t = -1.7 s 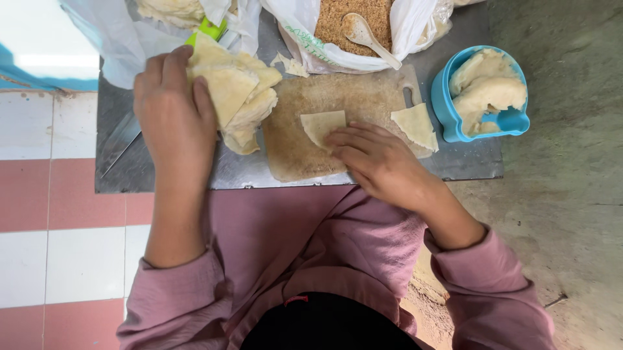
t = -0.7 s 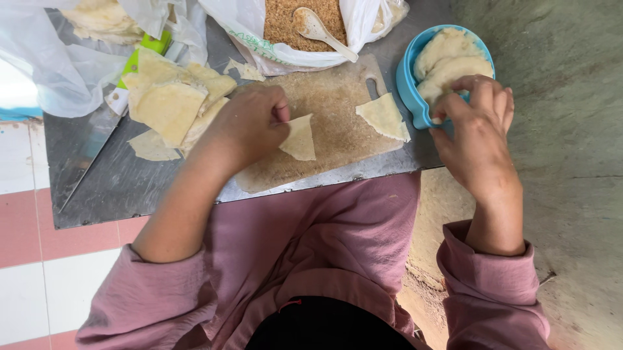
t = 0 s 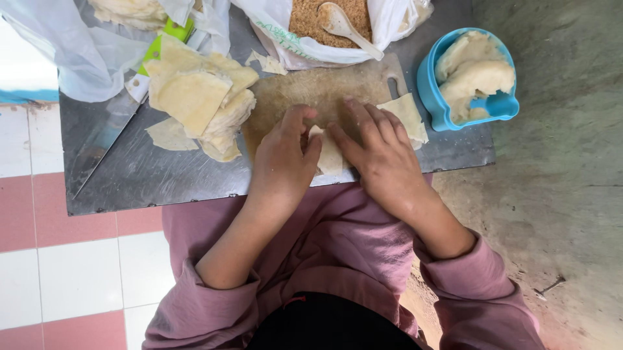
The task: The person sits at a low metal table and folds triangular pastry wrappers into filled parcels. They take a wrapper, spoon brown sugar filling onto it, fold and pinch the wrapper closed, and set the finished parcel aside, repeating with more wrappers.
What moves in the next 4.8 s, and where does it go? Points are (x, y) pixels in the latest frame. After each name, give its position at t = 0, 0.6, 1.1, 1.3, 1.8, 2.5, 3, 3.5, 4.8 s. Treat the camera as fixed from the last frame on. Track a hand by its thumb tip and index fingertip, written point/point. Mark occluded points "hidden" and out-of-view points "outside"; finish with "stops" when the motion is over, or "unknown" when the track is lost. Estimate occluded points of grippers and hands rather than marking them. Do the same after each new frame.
triangular pastry wrapper: (328, 153) (328, 153) (381, 129) (335, 137) (328, 137) (328, 137) (322, 144) (320, 142) (321, 151)
white plastic spoon: (347, 28) (347, 28) (347, 28) (347, 28) (350, 19) (365, 25) (356, 94) (331, 152) (350, 25)
left hand: (317, 136)/(310, 116) (312, 136)/(306, 134) (369, 115)/(362, 116) (322, 126)/(318, 124) (306, 134)/(303, 131) (303, 135)/(302, 130) (296, 149)/(295, 142) (296, 149)/(295, 137) (309, 163)/(307, 150)
right hand: (361, 156)/(332, 125) (365, 159)/(342, 142) (446, 132)/(460, 114) (441, 134)/(451, 124) (373, 38)/(379, 32) (404, 25)/(399, 28) (408, 94)/(400, 93) (375, 169)/(373, 163) (343, 160)/(349, 156)

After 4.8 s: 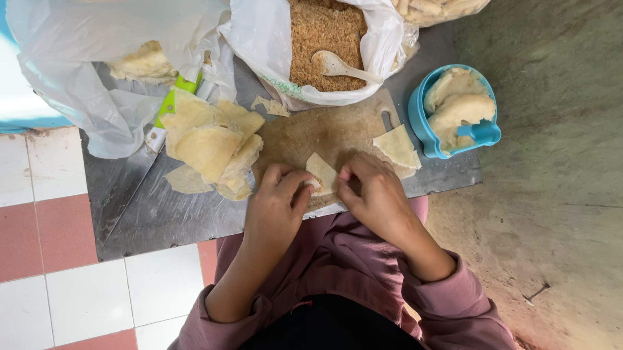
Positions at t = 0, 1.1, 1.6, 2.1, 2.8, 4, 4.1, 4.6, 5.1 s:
triangular pastry wrapper: (320, 175) (316, 171) (318, 167) (317, 170) (316, 169) (310, 162) (309, 160) (306, 145) hidden
triangular pastry wrapper: (209, 150) (209, 150) (209, 150) (209, 150) (209, 150) (209, 150) (209, 150) (223, 145) (221, 155)
left hand: (310, 188)/(308, 175) (310, 204)/(311, 184) (312, 177)/(306, 174) (312, 186)/(307, 184) (309, 189)/(309, 170) (286, 177)/(293, 138) (269, 179)/(280, 136) (214, 144)/(194, 117) (211, 154)/(207, 145)
right hand: (341, 182)/(347, 178) (326, 199)/(323, 183) (323, 183)/(330, 178) (321, 192)/(322, 181) (318, 191)/(318, 175) (318, 169)/(326, 133) (319, 164)/(324, 131) (311, 149)/(312, 116) outside

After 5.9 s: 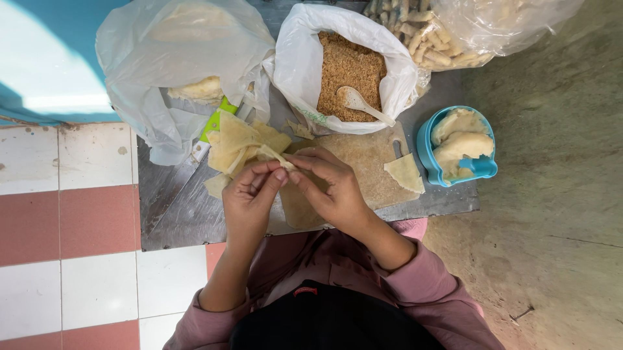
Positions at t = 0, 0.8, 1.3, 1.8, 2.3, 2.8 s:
triangular pastry wrapper: (275, 159) (296, 159) (303, 165) (323, 163) (334, 160) (324, 176)
triangular pastry wrapper: (272, 157) (289, 157) (294, 161) (258, 166) (251, 166) (251, 166)
left hand: (280, 175)/(280, 165) (303, 183)/(295, 170) (296, 179)/(295, 172) (239, 163)/(241, 158) (335, 190)/(328, 166) (318, 183)/(314, 167)
right hand: (296, 177)/(288, 158) (306, 183)/(306, 176) (311, 179)/(306, 175) (347, 155)/(342, 149) (346, 181)/(351, 154) (338, 184)/(340, 175)

